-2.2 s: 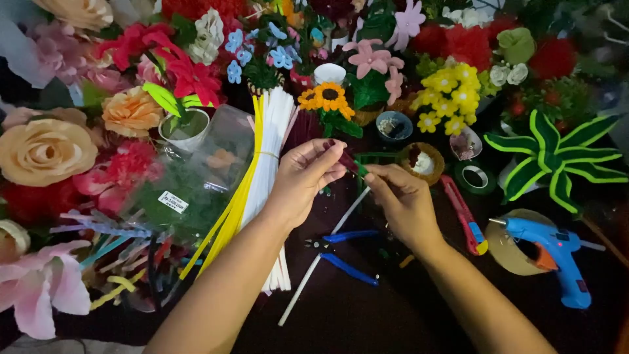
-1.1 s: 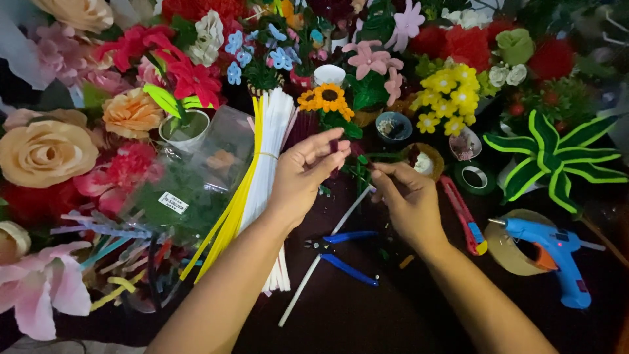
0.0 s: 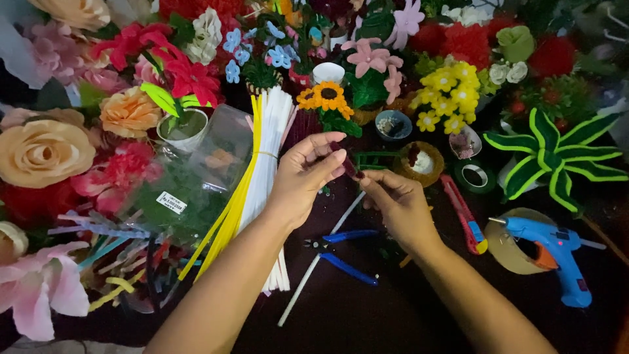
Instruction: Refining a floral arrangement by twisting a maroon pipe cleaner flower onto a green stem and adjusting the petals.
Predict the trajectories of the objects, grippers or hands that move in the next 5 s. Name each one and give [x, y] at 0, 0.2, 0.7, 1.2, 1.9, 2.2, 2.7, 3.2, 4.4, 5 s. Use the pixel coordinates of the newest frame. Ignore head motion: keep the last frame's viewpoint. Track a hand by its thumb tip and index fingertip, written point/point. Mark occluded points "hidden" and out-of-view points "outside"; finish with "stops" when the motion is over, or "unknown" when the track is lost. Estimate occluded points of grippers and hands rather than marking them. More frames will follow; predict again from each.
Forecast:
maroon pipe cleaner flower with green stem: [350, 167] [350, 168] [356, 168] [358, 173] [431, 124] [424, 125] [418, 130] [350, 160] [360, 172] [365, 173]
thin green floral wire: hidden hidden hidden hidden hidden hidden [365, 167] [345, 167] [352, 171] [355, 170]
left hand: [346, 152]/[344, 136] [348, 156]/[343, 134] [350, 163]/[348, 147] [355, 171]/[354, 153] [338, 181]/[343, 181] [340, 178]/[342, 179] [362, 169]/[358, 164] [328, 147]/[319, 143] [347, 170]/[346, 156] [353, 169]/[362, 150]
right hand: [364, 180]/[357, 180] [364, 178]/[358, 178] [365, 180]/[359, 178] [362, 182]/[356, 181] [439, 138]/[436, 143] [431, 139]/[429, 141] [428, 141]/[425, 144] [376, 176]/[374, 174] [371, 178]/[365, 178] [370, 179]/[367, 183]

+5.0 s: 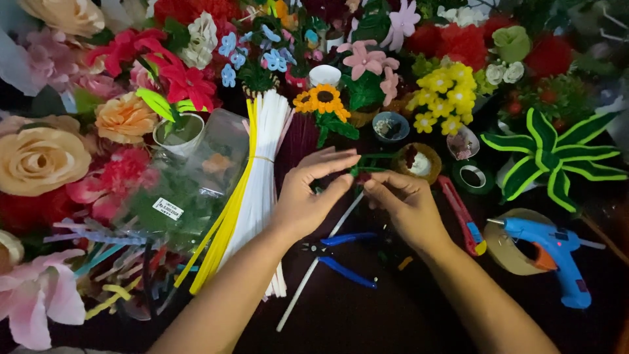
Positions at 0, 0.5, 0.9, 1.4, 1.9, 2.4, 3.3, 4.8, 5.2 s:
maroon pipe cleaner flower with green stem: [361, 177] [361, 178] [358, 193] [359, 191] [347, 197] [347, 198] [353, 198] [359, 196] [361, 195]
left hand: [348, 173]/[358, 154] [358, 177]/[360, 174] [368, 181]/[374, 184] [363, 187]/[369, 191] [353, 204]/[357, 198] [355, 204]/[363, 199] [350, 204]/[349, 191] [345, 189]/[348, 196] [354, 198]/[351, 219]
right hand: [366, 182]/[363, 186] [364, 184]/[371, 166] [368, 183]/[365, 173] [367, 184]/[364, 175] [366, 199]/[347, 188] [364, 204]/[353, 202] [359, 198]/[358, 196] [366, 198]/[360, 193] [370, 194]/[364, 189]

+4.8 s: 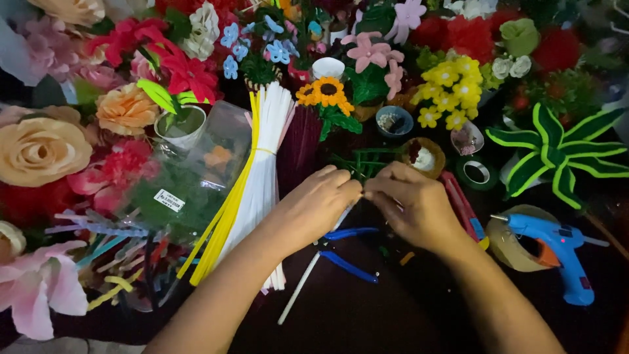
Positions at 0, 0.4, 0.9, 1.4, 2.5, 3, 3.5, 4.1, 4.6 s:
maroon pipe cleaner flower with green stem: [362, 190] [364, 189] [366, 187] [360, 187] [359, 183] [359, 184] [365, 156] [343, 156] [428, 263]
left hand: [347, 183]/[350, 190] [356, 191]/[353, 213] [355, 185]/[355, 201] [355, 182]/[347, 206] [349, 184]/[350, 209] [353, 183]/[346, 199] [353, 165]/[345, 144] [366, 169]/[361, 175] [440, 279]/[428, 273]
right hand: [369, 192]/[363, 187] [373, 187]/[367, 183] [370, 187]/[369, 193] [372, 181]/[369, 176] [374, 185]/[364, 182] [362, 184]/[363, 186] [380, 173]/[380, 174] [374, 163]/[357, 167] [250, 202]/[280, 160]

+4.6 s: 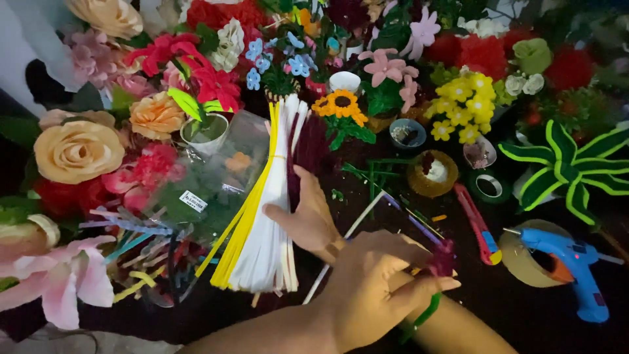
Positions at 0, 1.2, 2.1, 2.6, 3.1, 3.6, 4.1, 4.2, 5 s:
maroon pipe cleaner flower with green stem: [442, 265] [481, 295] [355, 151] [366, 172] [371, 171] [373, 177] [389, 199] [380, 186] [380, 183]
bundle of white, yellow and pink pipe cleaners: [268, 190] [241, 200] [250, 200] stops
bundle of maroon pipe cleaners: [308, 157] [270, 163] [282, 162] stops
clear plastic bag of green leaves: [205, 185] [189, 192] stops
left hand: [454, 281]/[442, 275] [481, 317]/[411, 317] [358, 161]/[362, 171] [367, 189]/[367, 187] [372, 183]/[375, 189] [370, 189]/[373, 194] [386, 202]/[377, 208] [381, 197]/[375, 203] [378, 196]/[380, 207]
right hand: [268, 205]/[297, 166] [238, 231]/[257, 180] [385, 250]/[377, 261] [381, 156]/[361, 152] [389, 176]/[389, 177] [389, 172]/[385, 164] [380, 187]/[382, 192] [385, 175]/[385, 165] [389, 177]/[391, 177]

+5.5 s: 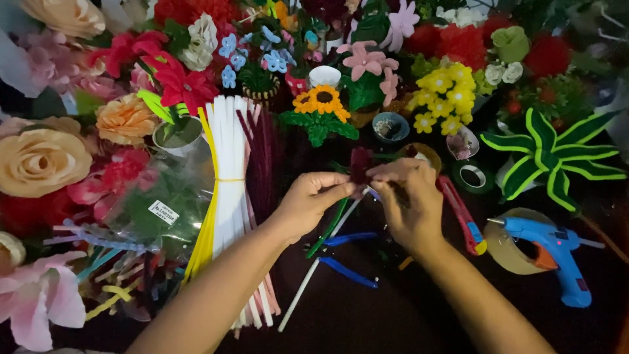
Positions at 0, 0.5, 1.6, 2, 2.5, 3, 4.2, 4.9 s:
maroon pipe cleaner flower with green stem: [360, 169] [360, 169] [360, 181] [353, 178] [350, 181] [361, 183] [360, 179] [356, 181]
left hand: [354, 183]/[361, 187] [351, 181]/[359, 182] [353, 189]/[358, 191] [349, 179]/[355, 176] [338, 182]/[353, 179] [348, 179]/[359, 174] [361, 184]/[357, 179] [362, 185]/[361, 182]
right hand: [373, 179]/[376, 178] [379, 192]/[375, 192] [368, 181]/[371, 177] [360, 197]/[354, 197] [359, 188]/[347, 177] [374, 173]/[380, 174] [378, 178]/[381, 177] [348, 190]/[344, 206]

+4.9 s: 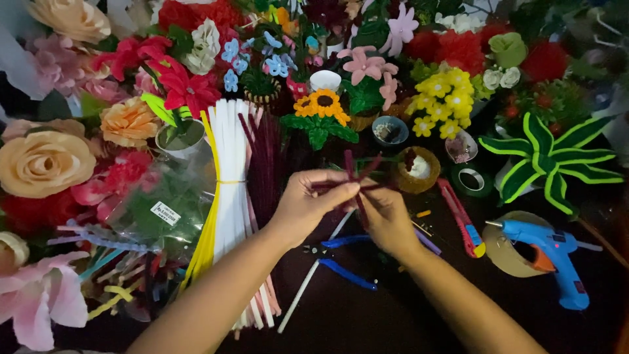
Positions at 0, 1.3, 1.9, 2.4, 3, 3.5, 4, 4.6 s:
right hand: [349, 192]/[345, 208] [375, 197]/[372, 200] [364, 193]/[370, 197] [364, 188]/[368, 192] [368, 188]/[370, 179] [369, 190]/[368, 200] [374, 186]/[366, 188] [369, 186]/[370, 190]

